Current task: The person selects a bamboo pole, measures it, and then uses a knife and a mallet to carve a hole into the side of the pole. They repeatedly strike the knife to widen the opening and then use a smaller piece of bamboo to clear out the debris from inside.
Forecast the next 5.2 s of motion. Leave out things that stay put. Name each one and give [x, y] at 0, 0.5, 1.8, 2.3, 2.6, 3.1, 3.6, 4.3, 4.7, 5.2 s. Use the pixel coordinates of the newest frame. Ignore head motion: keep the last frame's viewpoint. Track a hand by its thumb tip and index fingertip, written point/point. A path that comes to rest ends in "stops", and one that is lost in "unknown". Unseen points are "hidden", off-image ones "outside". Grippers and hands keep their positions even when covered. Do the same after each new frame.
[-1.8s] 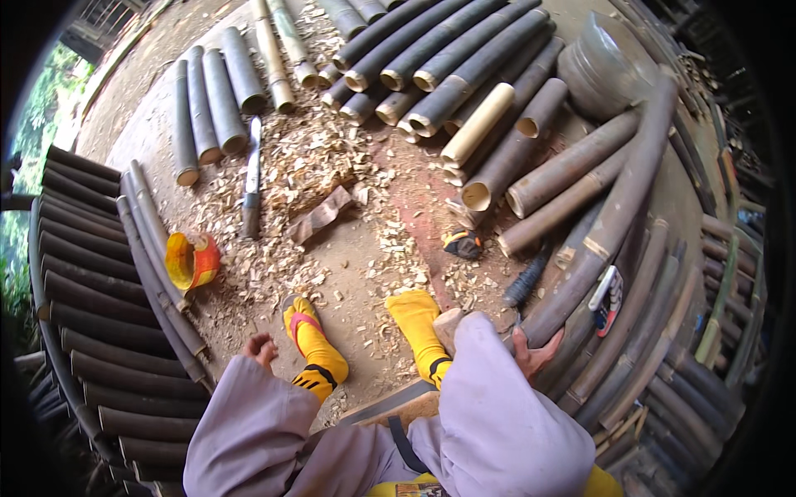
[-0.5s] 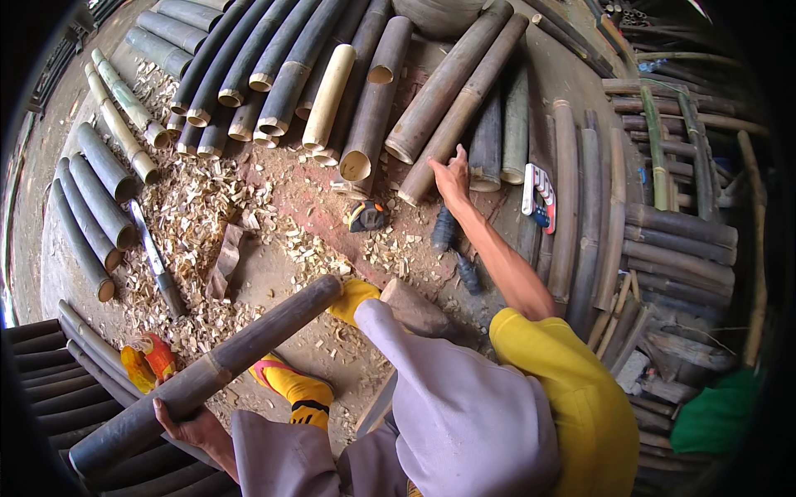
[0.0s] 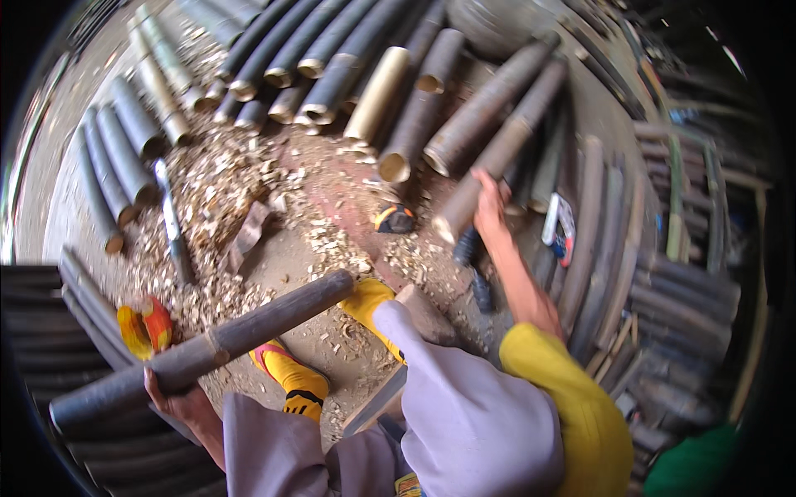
dark bamboo pole: [209, 348] [219, 320] [198, 327] [209, 332] [209, 330] [211, 327] [210, 326] [169, 300] [146, 281] [123, 308]
brown bamboo pole: [505, 147] [165, 262] [110, 376] [112, 386] [109, 379] [110, 372] [109, 371] [75, 353] [72, 321] [54, 320]
left hand: [145, 372]/[149, 349] [170, 324]/[181, 306] [177, 329]/[184, 308] [173, 336]/[187, 314] [170, 331]/[181, 308] [170, 331]/[183, 312] [169, 330]/[182, 311] [129, 293]/[142, 275] [110, 270]/[130, 249] [51, 280]/[71, 259]
right hand: [474, 172]/[487, 164] [428, 294]/[419, 246] [337, 299]/[311, 256] [325, 300]/[299, 261] [325, 301]/[301, 261] [325, 302]/[301, 261] [325, 301]/[300, 261] [297, 311]/[282, 264] [299, 316]/[293, 269] [248, 252]/[250, 200]

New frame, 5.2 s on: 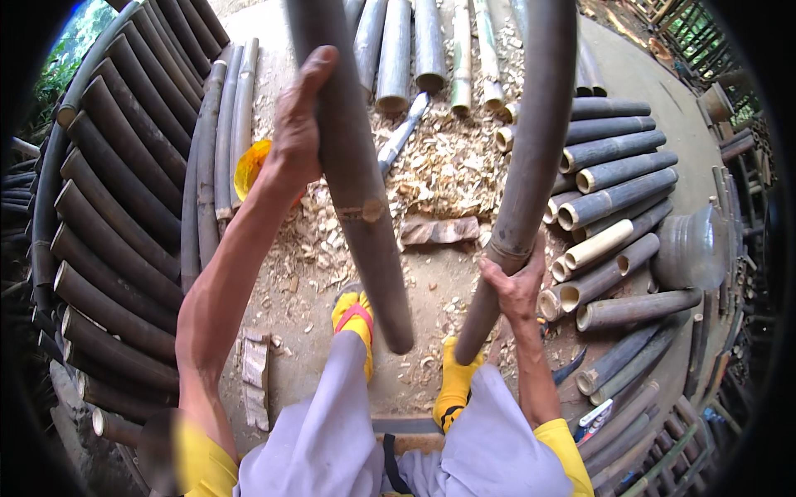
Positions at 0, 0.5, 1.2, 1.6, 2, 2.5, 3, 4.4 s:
dark bamboo pole: [354, 174] [310, 176] [371, 290] [370, 291] [374, 290] [392, 296] stops
brown bamboo pole: [532, 168] [526, 169] [392, 263] [388, 261] [383, 264] [394, 267] [393, 266] [388, 263]
left hand: [324, 52]/[348, 69] [214, 43]/[252, 45] [343, 275]/[355, 280] [287, 284]/[253, 267] [276, 276]/[261, 257] [263, 275]/[255, 260] [257, 272]/[251, 260] [267, 277]/[258, 260]
right hand: [481, 260]/[514, 230] [471, 238]/[498, 208] [438, 284]/[429, 248] [448, 281]/[440, 248] [434, 283]/[426, 248] [434, 315]/[431, 254] [433, 313]/[429, 253] [441, 311]/[432, 250]

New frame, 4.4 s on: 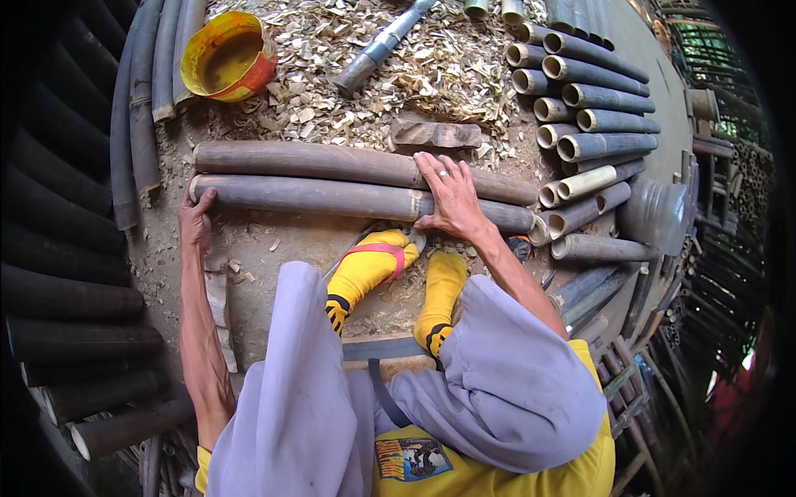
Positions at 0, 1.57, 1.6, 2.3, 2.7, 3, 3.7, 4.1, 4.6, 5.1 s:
dark bamboo pole: [364, 200] [372, 204] [371, 204] [370, 197] [283, 159] [277, 150] [373, 112] [412, 156] [430, 178] [428, 177]
brown bamboo pole: [367, 166] [387, 169] [387, 169] [387, 169] [387, 169] [417, 179] [583, 312] [577, 299] [582, 273] [582, 273]
left hand: [212, 191]/[199, 171] [198, 191]/[189, 174] [198, 192]/[189, 174] [157, 199]/[158, 169] [300, 186]/[289, 123] [263, 148]/[276, 77] [370, 113]/[379, 80] [426, 148]/[405, 140] [438, 184]/[421, 172] [457, 214]/[440, 181]
right hand: [422, 224]/[420, 156] [420, 221]/[427, 174] [421, 221]/[428, 173] [429, 223]/[435, 188] [444, 173]/[465, 131] [443, 193]/[449, 173] [556, 314]/[553, 325] [571, 299]/[590, 307] [500, 260]/[517, 235] [489, 255]/[512, 239]

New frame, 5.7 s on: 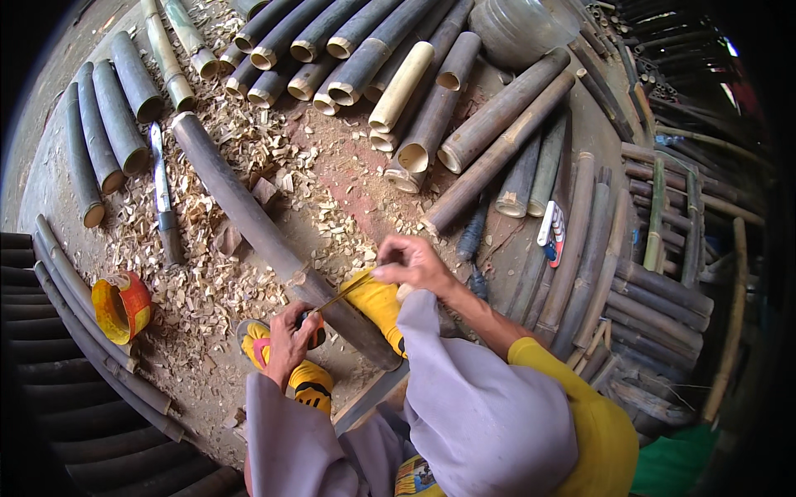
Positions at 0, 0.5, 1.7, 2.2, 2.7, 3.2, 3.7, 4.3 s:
dark bamboo pole: [276, 248] [273, 246] [277, 243] [271, 245] [269, 248] [259, 242] stops
tape measure: [310, 328] [237, 215] [336, 315] [335, 315] [336, 316] [337, 319] [284, 343] [221, 357]
short curved knife with black wrapped handle: [473, 232] [470, 238] [356, 270] [330, 266] [327, 266] [329, 265] [412, 215] [382, 209]
left hand: [317, 316]/[315, 314] [221, 193]/[238, 190] [321, 287]/[342, 291] [320, 287]/[340, 290] [320, 287]/[340, 291] [329, 291]/[328, 297] [269, 315]/[279, 308] [201, 340]/[195, 337]
right hand: [375, 275]/[380, 268] [470, 227]/[490, 211] [370, 277]/[349, 258] [359, 268]/[335, 253] [354, 269]/[332, 255] [352, 266]/[341, 255] [405, 228]/[417, 181] [373, 131]/[385, 103]

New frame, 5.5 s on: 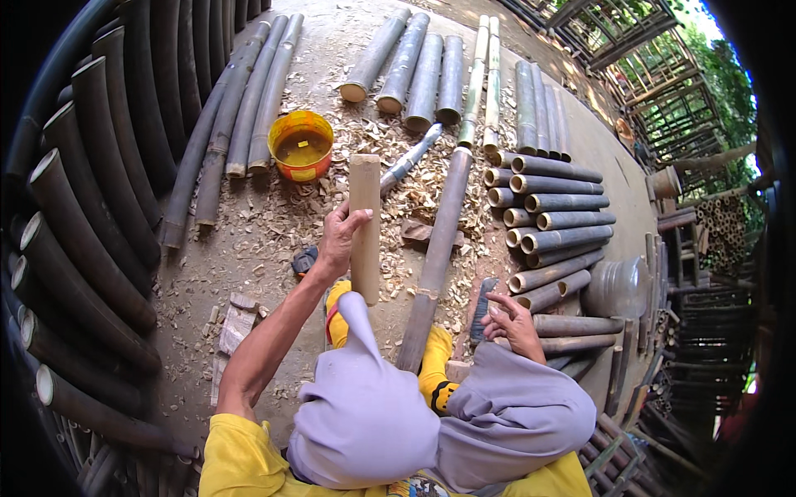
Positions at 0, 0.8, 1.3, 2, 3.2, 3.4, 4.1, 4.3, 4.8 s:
short pale bamboo tube: [364, 229] [392, 219] [329, 204] [344, 165] [446, 261] [441, 266] [437, 266] stops
long machete knife: [409, 159] [409, 159] [409, 159] [439, 160] [488, 266] [491, 268] [490, 273] [482, 275] [480, 297]
left hand: [368, 211]/[371, 207] [395, 192]/[396, 194] [317, 163]/[320, 160] [376, 150]/[367, 126] [469, 262]/[469, 241] [466, 264]/[465, 245] [471, 265]/[469, 245] [475, 265]/[469, 245] [478, 268]/[471, 249]
right hand: [492, 309]/[487, 297] [386, 294]/[388, 279] [405, 245]/[405, 236] [373, 183]/[375, 181] [452, 323]/[463, 313] [458, 321]/[468, 314] [505, 314]/[510, 298] [500, 310]/[502, 291] [509, 321]/[505, 306]

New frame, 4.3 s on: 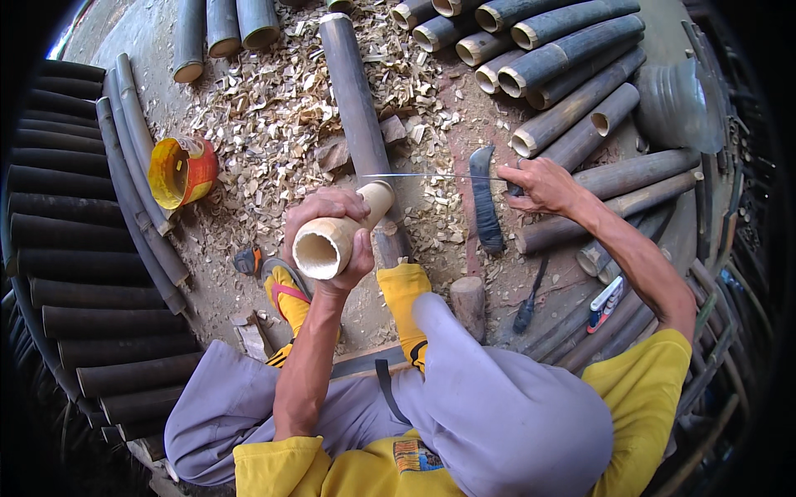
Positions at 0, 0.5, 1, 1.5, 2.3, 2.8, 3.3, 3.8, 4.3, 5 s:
short pale bamboo tube: [343, 229] [345, 234] [279, 148] [255, 163] stops
long machete knife: [445, 176] [457, 208] [511, 188] [460, 226] [457, 173] [447, 159] [213, 152] [133, 215] [139, 222] [318, 191]
wooden mallet: [468, 304] [468, 304] [468, 304] [468, 304] [468, 304] [468, 304] [468, 304] [476, 292] [484, 280] [435, 200]
left hand: [365, 226]/[334, 206] [369, 232]/[336, 213] [301, 151]/[237, 139] [399, 226]/[390, 213] [349, 175]/[335, 139] [354, 172]/[334, 137] [259, 215]/[246, 203] [137, 267]/[124, 263] [129, 282]/[119, 271] [263, 224]/[260, 209]
right hand: [509, 201]/[502, 173] [529, 213]/[514, 194] [549, 244]/[561, 231] [469, 283]/[487, 257] [473, 252]/[497, 232] [467, 248]/[485, 218] [478, 324]/[502, 290] [468, 313]/[491, 284] [491, 328]/[509, 288] [436, 241]/[462, 172]

